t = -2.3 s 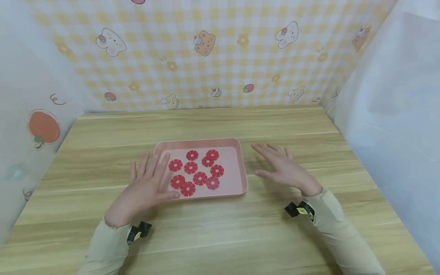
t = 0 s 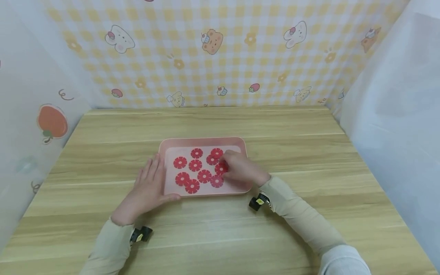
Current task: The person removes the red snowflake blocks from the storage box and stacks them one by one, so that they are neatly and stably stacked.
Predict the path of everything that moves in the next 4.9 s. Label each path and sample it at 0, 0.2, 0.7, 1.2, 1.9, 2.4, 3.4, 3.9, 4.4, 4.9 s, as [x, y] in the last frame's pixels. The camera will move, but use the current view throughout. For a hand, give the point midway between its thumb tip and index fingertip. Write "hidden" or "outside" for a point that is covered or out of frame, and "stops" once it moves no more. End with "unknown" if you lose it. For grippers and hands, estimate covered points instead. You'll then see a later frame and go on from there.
red snowflake block: [221, 169] [220, 169] [221, 169] [233, 163] [259, 156] stops
right hand: [218, 171] [216, 171] [218, 172] [228, 166] [255, 158] [260, 158] [258, 155] [249, 149] [226, 146] [214, 154]

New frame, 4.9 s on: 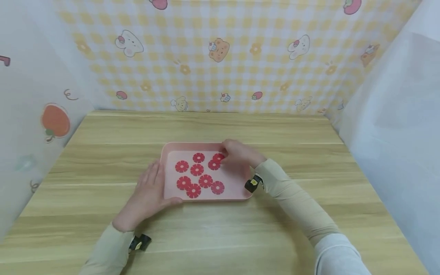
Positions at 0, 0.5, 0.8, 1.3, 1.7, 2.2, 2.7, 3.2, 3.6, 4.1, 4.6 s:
red snowflake block: [219, 159] [219, 159] [218, 160] [217, 161] [228, 152] [247, 150] [261, 158] [263, 161] stops
right hand: [216, 159] [214, 163] [213, 165] [213, 164] [224, 154] [243, 152] [259, 160] [262, 164] [261, 164] [258, 158] [241, 153]

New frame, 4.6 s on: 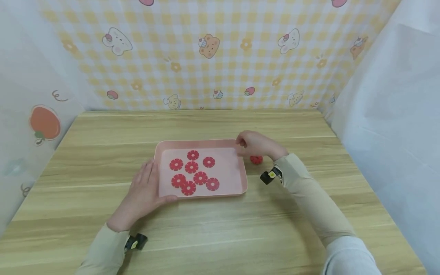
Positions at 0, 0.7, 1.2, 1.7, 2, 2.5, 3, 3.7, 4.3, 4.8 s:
red snowflake block: [209, 162] [209, 162] [208, 162] [208, 162] [209, 163] [215, 154] [232, 149] [254, 154] [256, 156] [256, 157]
right hand: [235, 149] [209, 156] [205, 164] [204, 167] [205, 167] [211, 158] [227, 152] [252, 156] [254, 160] [253, 155]

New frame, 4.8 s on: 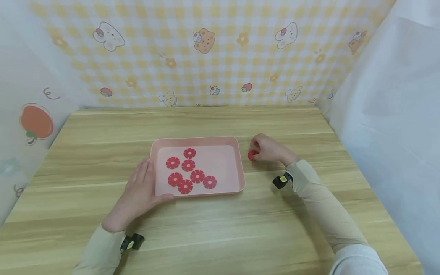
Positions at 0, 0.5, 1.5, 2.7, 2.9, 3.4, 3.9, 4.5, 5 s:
red snowflake block: [210, 182] [210, 182] [210, 182] [211, 179] [216, 172] [237, 159] [255, 154] stops
right hand: [250, 153] [240, 155] [212, 180] [207, 183] [212, 176] [233, 162] [252, 156] stops

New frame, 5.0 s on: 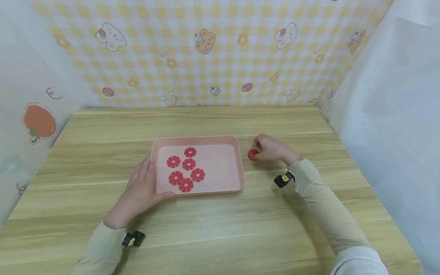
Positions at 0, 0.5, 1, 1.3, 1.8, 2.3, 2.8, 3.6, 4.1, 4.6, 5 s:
red snowflake block: [198, 175] [198, 175] [198, 175] [198, 175] [198, 175] [198, 175] [197, 174] [207, 158] [234, 146] [252, 148] [255, 153]
right hand: [252, 152] [240, 147] [217, 150] [204, 159] [195, 174] [195, 179] [193, 179] [202, 160] [229, 148] [250, 149] [254, 155]

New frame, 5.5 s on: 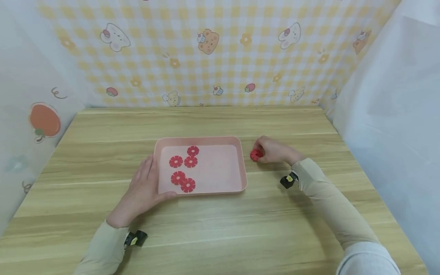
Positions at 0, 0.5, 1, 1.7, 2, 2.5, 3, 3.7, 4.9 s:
red snowflake block: [190, 161] [190, 161] [190, 161] [190, 161] [190, 163] [191, 164] [190, 165] [204, 155] [249, 147]
right hand: [255, 156] [247, 150] [221, 150] [194, 164] [195, 168] [189, 166] [187, 168] [199, 158] [246, 148]

